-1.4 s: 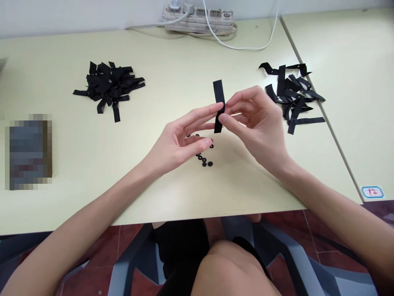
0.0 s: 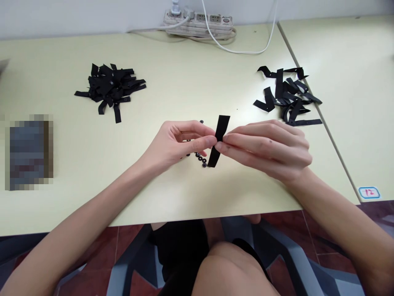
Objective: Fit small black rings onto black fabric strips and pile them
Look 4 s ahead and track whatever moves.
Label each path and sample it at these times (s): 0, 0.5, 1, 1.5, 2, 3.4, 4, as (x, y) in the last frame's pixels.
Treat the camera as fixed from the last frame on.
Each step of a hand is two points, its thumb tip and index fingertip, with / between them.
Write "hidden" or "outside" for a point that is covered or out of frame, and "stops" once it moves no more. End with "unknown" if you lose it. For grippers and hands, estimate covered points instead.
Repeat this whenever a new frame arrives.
black fabric strip: (219, 141) (208, 130) (210, 131) (198, 119) (207, 129) (211, 133) (211, 135)
small black ring: (211, 147) (211, 147) (210, 147) (210, 147) (207, 131) hidden hidden
left hand: (224, 142)/(216, 140) (217, 121)/(208, 132) (215, 127)/(204, 136) (197, 115)/(192, 123) (209, 128)/(203, 132) (221, 130)/(206, 138) (221, 133)/(205, 140)
right hand: (213, 152)/(217, 148) (213, 130)/(214, 130) (209, 132)/(212, 135) (212, 145)/(211, 151) (209, 133)/(212, 134) (214, 136)/(216, 139) (211, 135)/(220, 139)

